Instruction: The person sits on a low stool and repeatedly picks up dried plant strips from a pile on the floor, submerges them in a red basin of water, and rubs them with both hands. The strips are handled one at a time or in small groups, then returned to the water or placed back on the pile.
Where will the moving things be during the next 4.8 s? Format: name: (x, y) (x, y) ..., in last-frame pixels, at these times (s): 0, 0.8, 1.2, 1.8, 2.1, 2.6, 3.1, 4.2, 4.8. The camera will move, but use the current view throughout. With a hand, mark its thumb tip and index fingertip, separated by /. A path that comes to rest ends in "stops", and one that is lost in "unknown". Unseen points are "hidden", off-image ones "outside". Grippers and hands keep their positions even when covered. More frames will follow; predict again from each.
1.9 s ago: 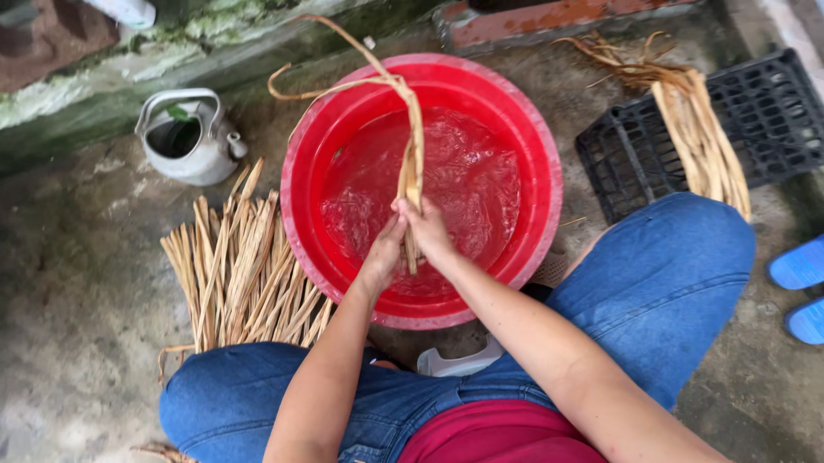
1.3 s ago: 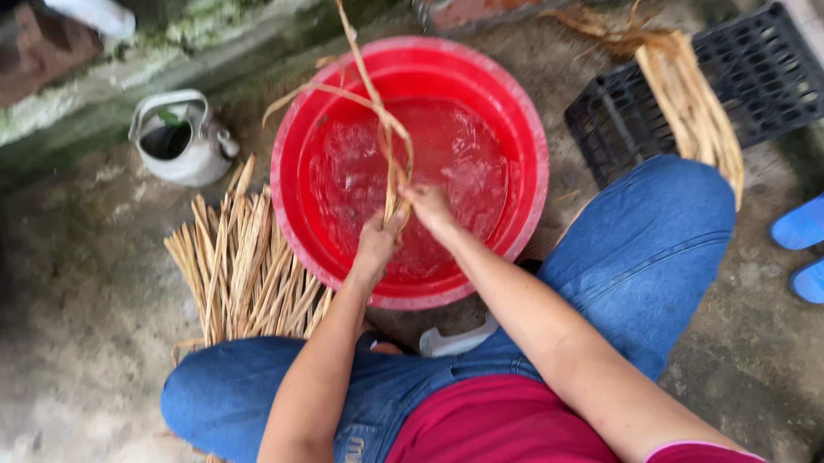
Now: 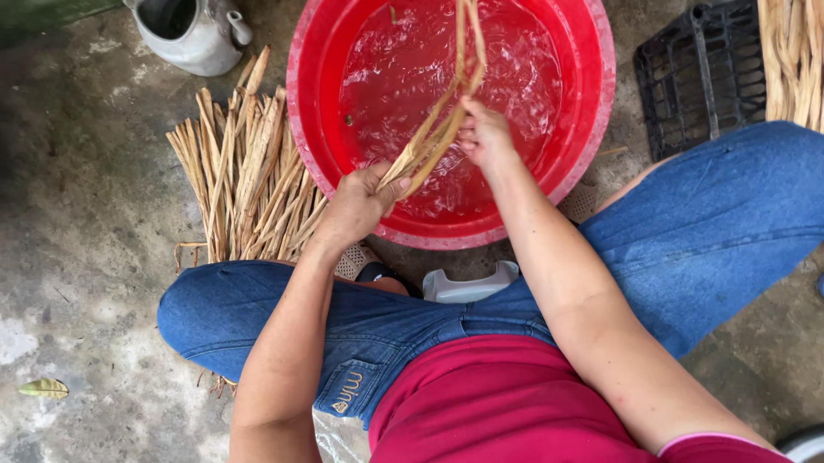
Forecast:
bunch of long tan dried plant strips: (458, 87) (421, 102) (387, 100) (373, 72) (416, 98) (346, 125) (346, 108) (332, 112) (404, 155)
left hand: (407, 184)/(411, 182) (355, 163)/(364, 154) (234, 146)/(247, 149) (365, 160)/(378, 172) (397, 191)/(399, 206) (161, 162)/(188, 174) (379, 190)/(366, 199) (331, 154)/(332, 166) (292, 190)/(304, 209)
right hand: (465, 99)/(456, 109) (474, 85)/(464, 98) (545, 71)/(532, 76) (381, 131)/(369, 152) (420, 117)/(414, 121) (544, 90)/(534, 90) (360, 158)/(356, 175) (385, 137)/(358, 165) (488, 112)/(480, 110)

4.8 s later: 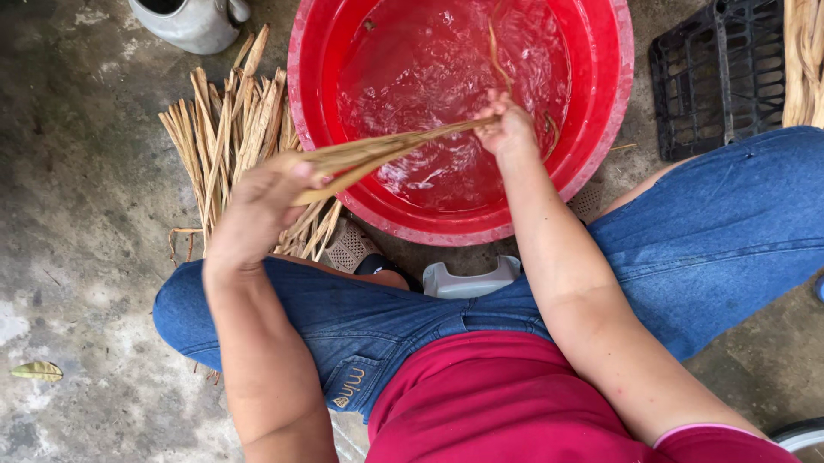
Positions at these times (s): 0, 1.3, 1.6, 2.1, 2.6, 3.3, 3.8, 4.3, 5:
bunch of long tan dried plant strips: (418, 136) (395, 136) (388, 105) (373, 112) (464, 133) (420, 90) (425, 113) (400, 128) (405, 121)
left hand: (303, 169)/(314, 189) (255, 153)/(271, 175) (288, 135)/(298, 155) (289, 74)/(291, 74) (347, 127)/(349, 118) (407, 99)/(419, 112) (424, 129)/(416, 138) (398, 132)/(401, 141) (399, 126)/(411, 127)
right hand: (506, 94)/(498, 92) (530, 102)/(517, 102) (421, 146)/(429, 103) (369, 120)/(366, 117) (462, 143)/(463, 138) (405, 77)/(395, 83) (436, 84)/(424, 106) (411, 96)/(403, 116) (415, 90)/(408, 109)

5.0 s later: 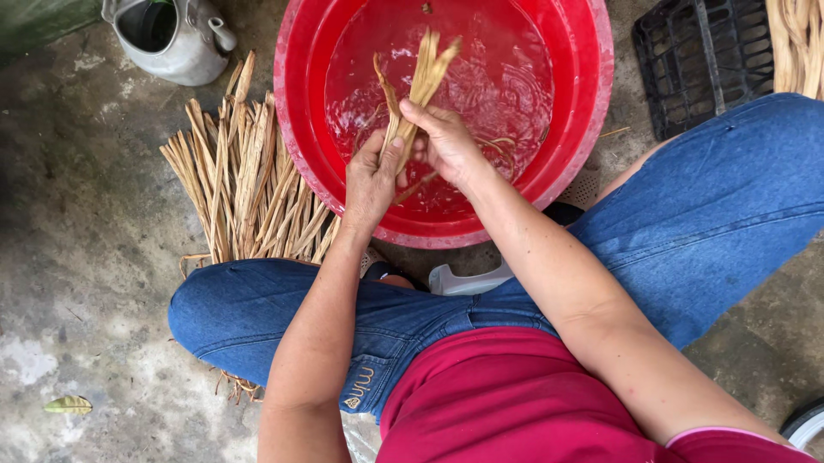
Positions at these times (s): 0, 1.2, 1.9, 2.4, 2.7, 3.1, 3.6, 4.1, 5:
bunch of long tan dried plant strips: (402, 132) (400, 136) (403, 145) (375, 151) (386, 141) (440, 181) (388, 153) (404, 19) (448, 61)
left hand: (397, 138)/(409, 137) (402, 160)/(413, 130) (412, 142)/(415, 146) (376, 153)/(387, 155) (388, 139)/(396, 139) (441, 190)/(443, 190) (395, 155)/(402, 149) (304, 108)/(242, 70) (412, 139)/(407, 130)
right hand: (409, 101)/(404, 120) (401, 123)/(409, 127) (428, 98)/(424, 118) (538, 50)/(511, 66) (394, 118)/(376, 133) (486, 86)/(476, 89) (400, 169)/(381, 118) (489, 52)/(490, 50) (422, 119)/(412, 120)

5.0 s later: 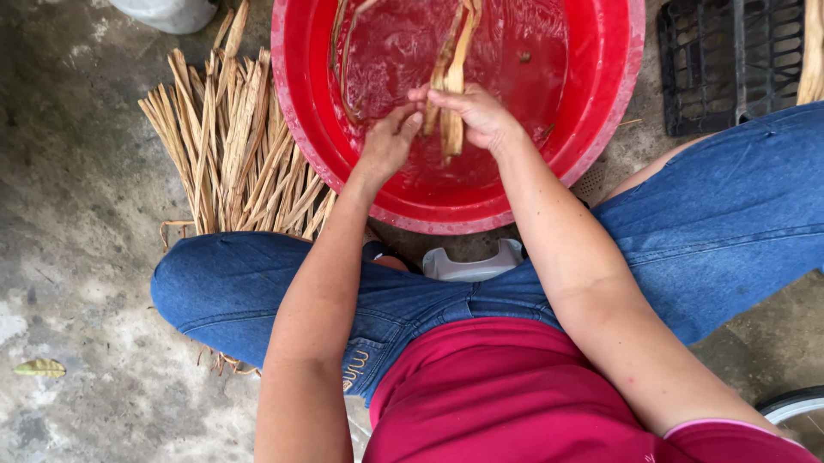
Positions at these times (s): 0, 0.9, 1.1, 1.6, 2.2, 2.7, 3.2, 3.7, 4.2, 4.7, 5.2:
bunch of long tan dried plant strips: (463, 32) (430, 34) (435, 25) (443, 22) (449, 94) outside (372, 23) (319, 102) outside outside hidden
left hand: (417, 116)/(411, 104) (400, 97)/(408, 94) (399, 97)/(409, 89) (431, 132)/(423, 138) (259, 147)/(284, 154) (387, 148)/(380, 129) (405, 131)/(398, 134) (300, 68)/(297, 61) (285, 23)/(294, 4) (293, 70)/(300, 61) (168, 65)/(168, 54)
right hand: (430, 95)/(419, 94) (415, 106)/(406, 112) (413, 105)/(408, 111) (415, 99)/(406, 113) (565, 31)/(551, 30) (381, 106)/(370, 116) (457, 123)/(451, 113) (421, 157)/(440, 166) (787, 68)/(775, 81) outside unknown

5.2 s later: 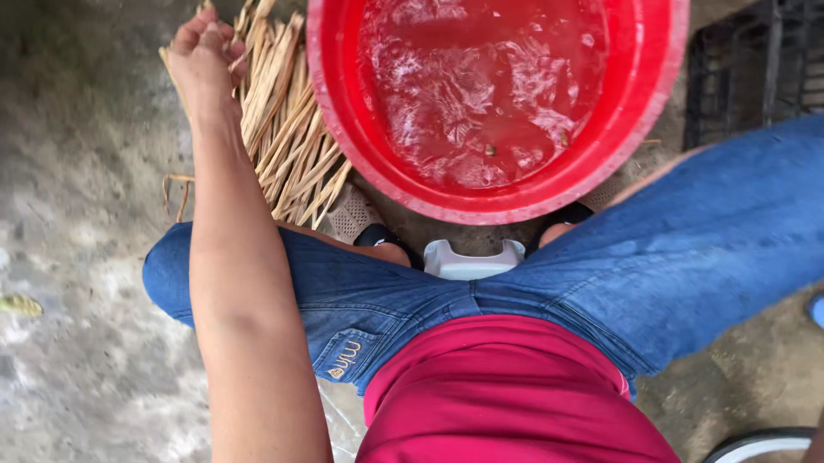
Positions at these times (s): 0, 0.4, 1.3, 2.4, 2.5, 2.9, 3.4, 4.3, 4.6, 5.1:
bunch of long tan dried plant strips: hidden hidden (255, 116) (418, 70) (401, 28) outside outside outside outside (472, 71)
left hand: (216, 20)/(217, 9) (238, 95)/(223, 95) (266, 116)/(250, 114) (428, 90)/(432, 35) (382, 70)/(384, 25) (232, 14)/outside (433, 106)/(424, 78) (471, 42)/(483, 52) (477, 81)/(482, 103) (356, 129)/(368, 126)

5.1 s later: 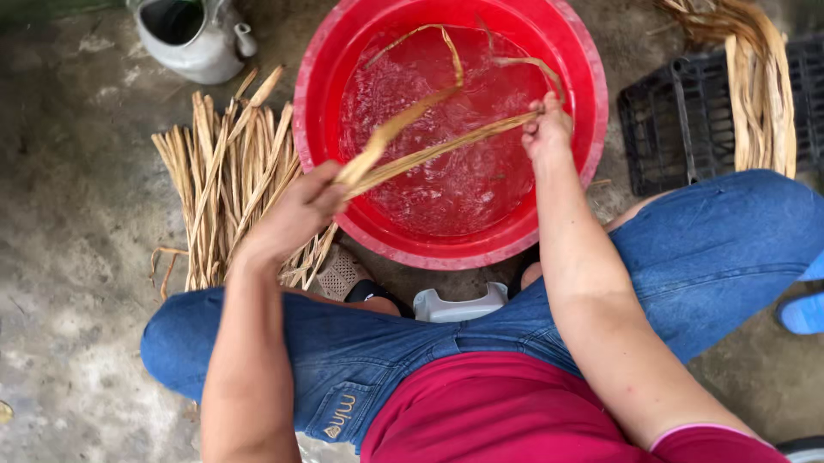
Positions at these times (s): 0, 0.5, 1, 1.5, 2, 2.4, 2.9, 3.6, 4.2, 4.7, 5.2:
bunch of long tan dried plant strips: (444, 135) (418, 143) (451, 135) (359, 70) (451, 131) (404, 149) (372, 65) (460, 132) (328, 107) (378, 75) (395, 89)
left hand: (346, 193)/(357, 189) (386, 179)/(391, 176) (336, 190)/(344, 196) (283, 160)/(298, 154) (397, 206)/(403, 207) (228, 180)/(244, 182) (288, 153)/(300, 156) (366, 178)/(381, 189) (76, 138)/(106, 137) (415, 209)/(408, 172) (400, 185)/(396, 185)
right hand: (549, 83)/(529, 96) (401, 141)/(391, 165) (480, 102)/(467, 117) (458, 101)/(427, 124) (428, 136)/(419, 146) (520, 110)/(510, 104) (454, 108)/(428, 134) (460, 108)/(448, 108) (546, 105)/(524, 113) (401, 165)/(392, 166) (437, 170)/(432, 173)

